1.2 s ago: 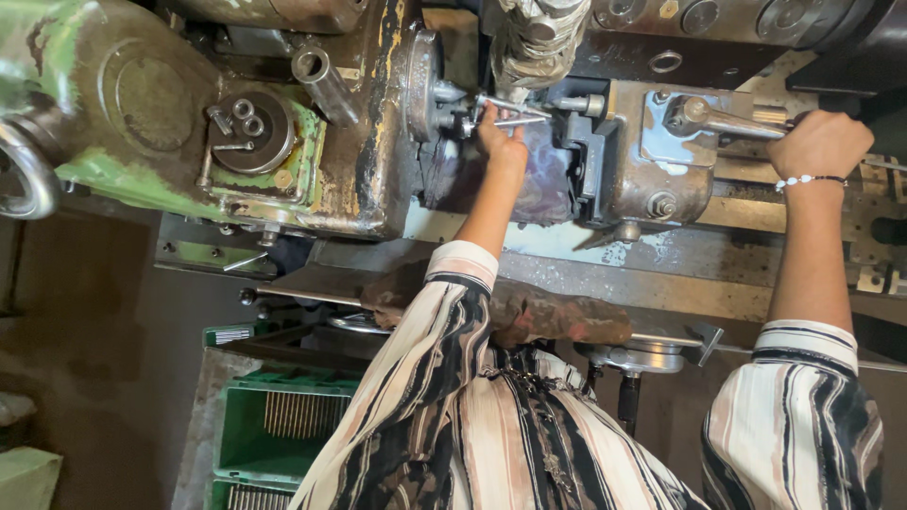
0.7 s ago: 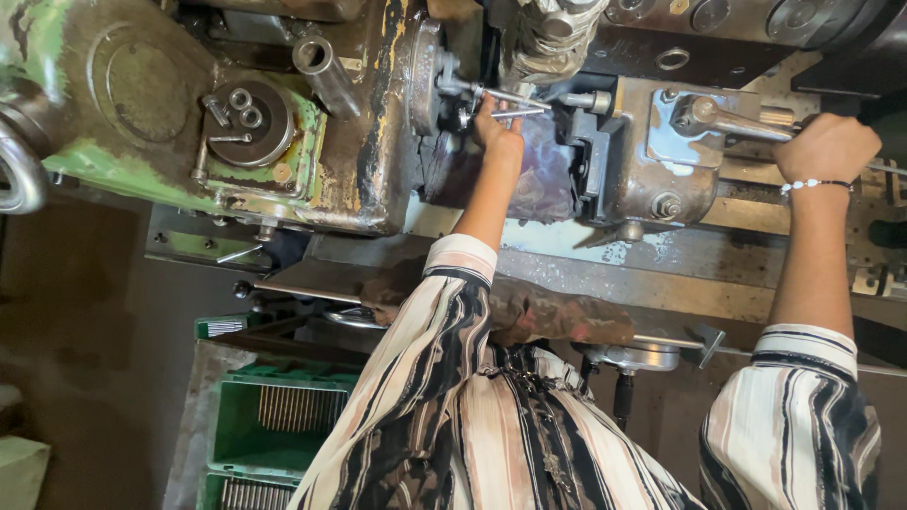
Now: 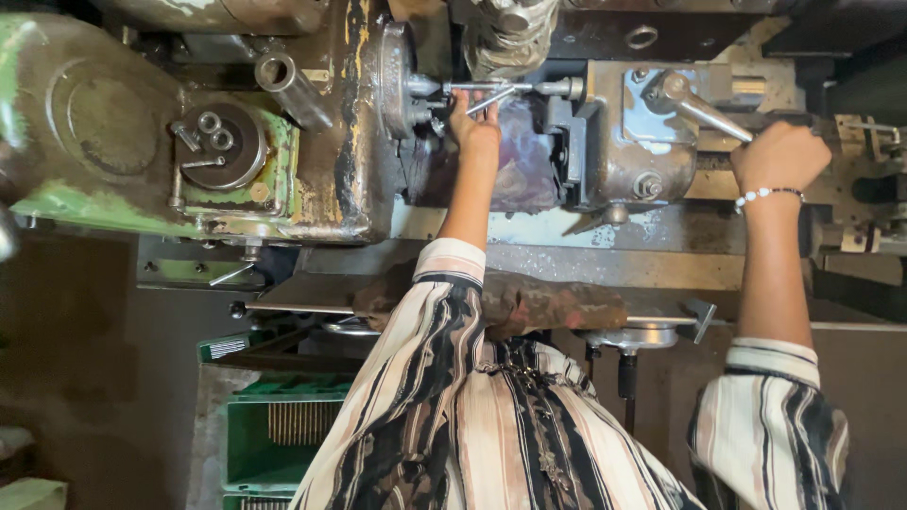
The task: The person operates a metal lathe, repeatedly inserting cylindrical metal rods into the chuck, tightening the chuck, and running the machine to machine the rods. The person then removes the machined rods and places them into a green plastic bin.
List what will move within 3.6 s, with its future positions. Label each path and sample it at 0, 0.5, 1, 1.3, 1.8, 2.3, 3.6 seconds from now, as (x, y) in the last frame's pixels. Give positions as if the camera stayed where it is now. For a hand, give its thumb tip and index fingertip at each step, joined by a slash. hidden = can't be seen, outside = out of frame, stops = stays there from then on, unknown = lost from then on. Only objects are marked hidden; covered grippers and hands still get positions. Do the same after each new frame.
steel rod: (486, 102) (485, 125) (349, 286) (293, 394) (349, 401) (300, 490) (280, 453)
left hand: (445, 65)/(451, 63) (453, 84)/(455, 74) (373, 289)/(346, 273) (313, 376)/(305, 383) (371, 389)/(359, 402) (362, 488)/(346, 498) (293, 461)/(274, 446)
right hand: (750, 144)/(769, 149) (822, 187)/(835, 191) (639, 286)/(618, 285) (546, 315)/(530, 321) (401, 373)/(393, 384) (385, 439)/(397, 449) (461, 394)/(466, 393)

